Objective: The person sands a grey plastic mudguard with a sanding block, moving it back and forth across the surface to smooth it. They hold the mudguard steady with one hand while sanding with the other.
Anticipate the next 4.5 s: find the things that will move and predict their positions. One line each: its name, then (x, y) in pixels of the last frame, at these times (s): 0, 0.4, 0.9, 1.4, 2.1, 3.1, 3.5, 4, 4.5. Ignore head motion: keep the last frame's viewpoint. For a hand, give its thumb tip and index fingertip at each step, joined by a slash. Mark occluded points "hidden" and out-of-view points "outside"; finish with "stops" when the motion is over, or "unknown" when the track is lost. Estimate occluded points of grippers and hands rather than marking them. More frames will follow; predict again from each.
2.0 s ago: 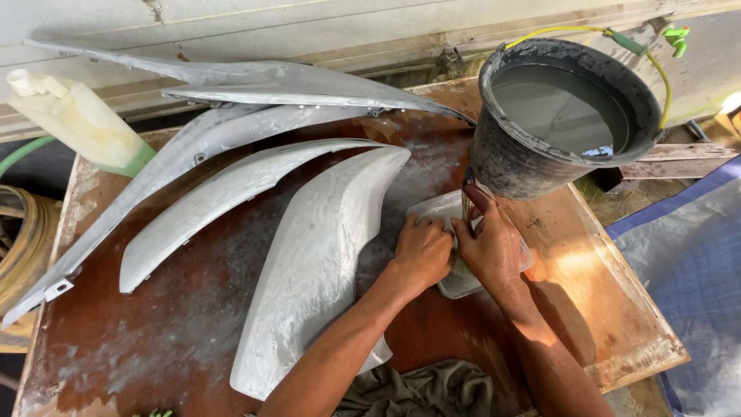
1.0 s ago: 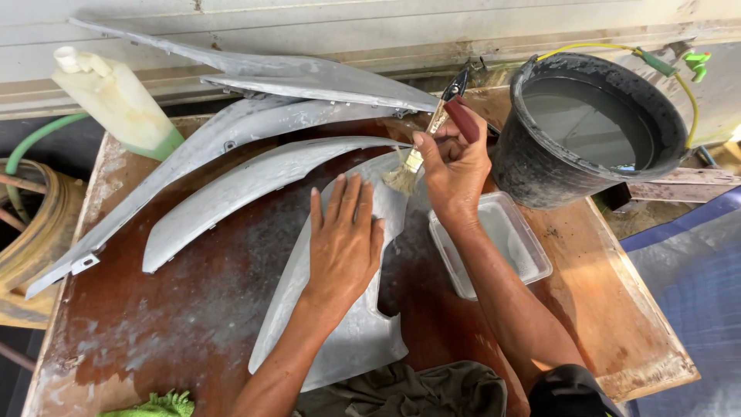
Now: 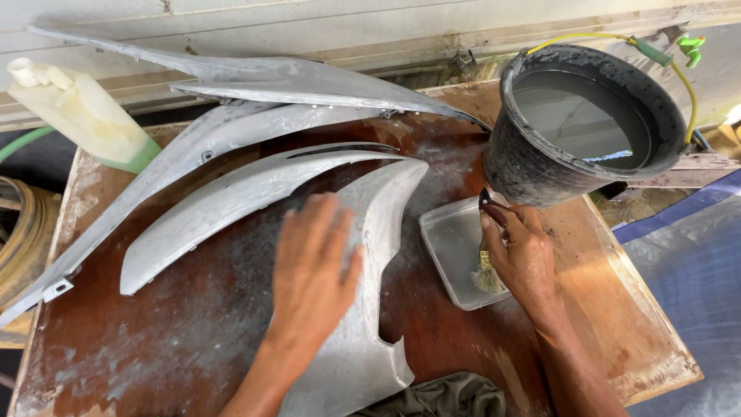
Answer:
wide grey plastic mudguard: (353, 284) (342, 285) (335, 294) stops
dark red sanding block: (496, 213) (388, 215) (369, 231) (366, 228) (356, 266) (361, 300) (356, 279) (362, 237) (356, 263)
left hand: (364, 248)/(345, 212) (317, 232)/(309, 217) (306, 229)/(310, 216) (307, 231)/(310, 217) (308, 232)/(310, 215) (312, 232)/(307, 214) (308, 232)/(310, 213) (304, 231)/(311, 228) (304, 233)/(312, 230)
right hand: (484, 223)/(487, 209) (386, 237)/(373, 205) (368, 257)/(356, 225) (365, 252)/(351, 222) (361, 285)/(339, 263) (368, 314)/(354, 298) (361, 301)/(344, 281) (366, 256)/(354, 235) (357, 284)/(340, 262)

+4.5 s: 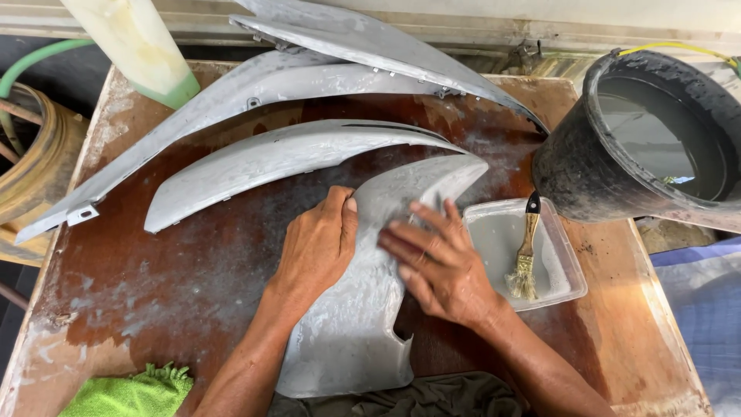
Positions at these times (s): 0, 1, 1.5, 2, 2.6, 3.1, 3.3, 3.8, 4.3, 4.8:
wide grey plastic mudguard: (362, 273) (373, 266) (370, 260) (374, 260) (369, 261) stops
dark red sanding block: (398, 244) (405, 243) (390, 265) (403, 233) (382, 311) (392, 303) (400, 289) (404, 298) (410, 294) (399, 296)
left hand: (348, 202)/(352, 201) (349, 204)/(355, 204) (351, 209)/(349, 201) (356, 210)/(353, 188) (340, 225)/(331, 238) (338, 227)/(333, 233) (338, 224)/(337, 232) (336, 224)/(335, 230) stops
right hand: (397, 267)/(381, 240) (403, 264)/(388, 235) (391, 283)/(378, 262) (402, 255)/(394, 228) (392, 328)/(375, 310) (398, 317)/(378, 299) (403, 305)/(383, 286) (411, 316)/(391, 302) (414, 312)/(393, 295) (407, 311)/(386, 295)

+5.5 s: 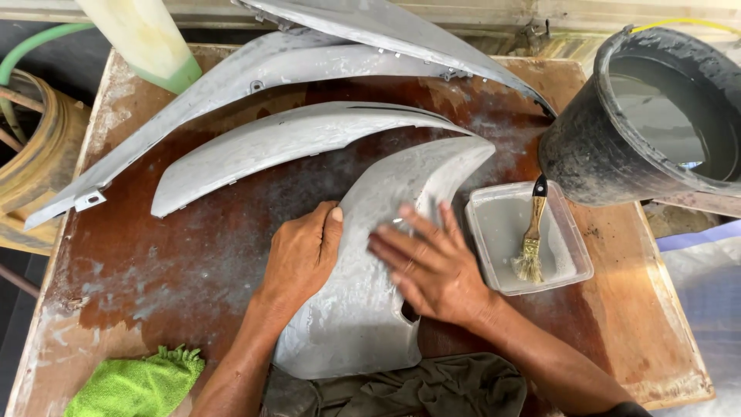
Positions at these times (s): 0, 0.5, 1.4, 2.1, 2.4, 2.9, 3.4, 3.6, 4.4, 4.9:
dark red sanding block: (388, 250) (376, 246) (386, 204) (381, 230) (426, 173) (421, 193) (401, 237) (395, 251) (376, 278) (367, 272)
right hand: (393, 264)/(374, 236) (378, 268)/(361, 241) (384, 223)/(374, 199) (380, 255)/(365, 229) (428, 192)/(416, 169) (423, 213)/(410, 185) (400, 257)/(380, 232) (397, 273)/(374, 247) (381, 293)/(360, 274) (372, 292)/(349, 267)

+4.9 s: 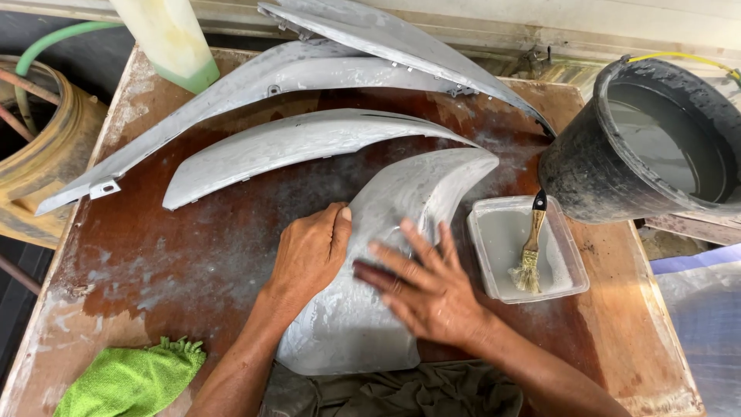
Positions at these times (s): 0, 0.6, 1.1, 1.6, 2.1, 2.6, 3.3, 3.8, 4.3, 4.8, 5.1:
dark red sanding block: (374, 276) (391, 222) (397, 203) (409, 188) (402, 205) (405, 224) (413, 275) (496, 235) (445, 242) (414, 266) (400, 305)
left hand: (344, 214)/(346, 223) (330, 213)/(352, 217) (332, 212)/(353, 220) (329, 213)/(353, 219) (330, 213)/(350, 220) (332, 212)/(351, 219) (345, 215)/(347, 205) (392, 246)/(394, 205) (387, 239)/(394, 208) (360, 224)/(346, 202) (359, 225)/(347, 203)
right hand: (379, 295)/(357, 270) (388, 245)/(373, 213) (393, 219)/(384, 190) (407, 203)/(398, 183) (398, 223)/(386, 195) (407, 243)/(398, 220) (418, 295)/(396, 270) (487, 246)/(490, 236) (444, 256)/(439, 242) (413, 281)/(404, 268) (401, 316)/(394, 306)

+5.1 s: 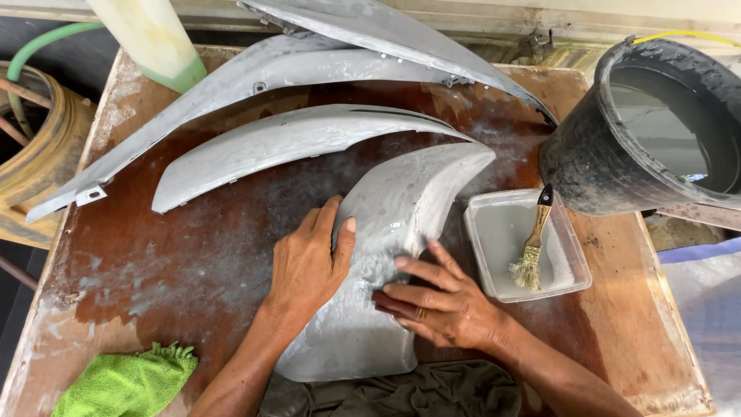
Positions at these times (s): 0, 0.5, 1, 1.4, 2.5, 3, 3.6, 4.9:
dark red sanding block: (395, 303) (402, 281) (403, 274) (404, 268) (398, 258) (405, 251) (390, 309) (396, 254)
right hand: (396, 315)/(389, 305) (403, 298)/(392, 282) (401, 291)/(387, 275) (402, 284)/(388, 267) (397, 271)/(382, 253) (404, 270)/(390, 251) (398, 323)/(382, 314) (398, 271)/(383, 253)

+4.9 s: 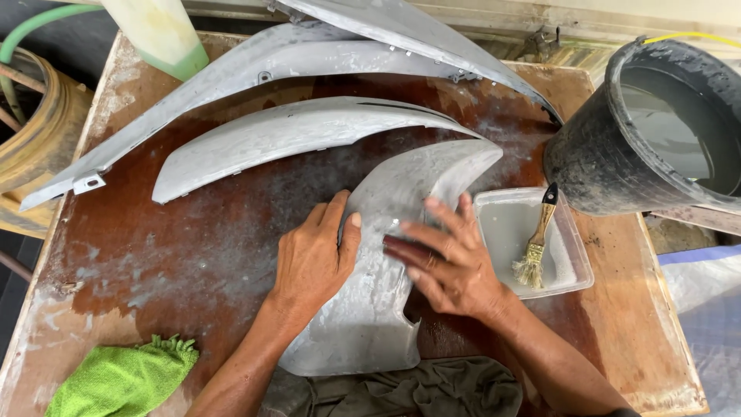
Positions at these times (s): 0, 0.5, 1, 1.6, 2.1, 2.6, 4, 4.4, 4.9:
dark red sanding block: (404, 250) (406, 232) (414, 202) (391, 218) (399, 197) (402, 187) (415, 197) (422, 201) (422, 223)
right hand: (407, 267)/(391, 249) (406, 250)/(389, 225) (417, 222)/(403, 200) (390, 236)/(383, 216) (395, 214)/(389, 195) (401, 205)/(394, 185) (417, 216)/(403, 194) (425, 222)/(409, 200) (424, 242)/(407, 211)

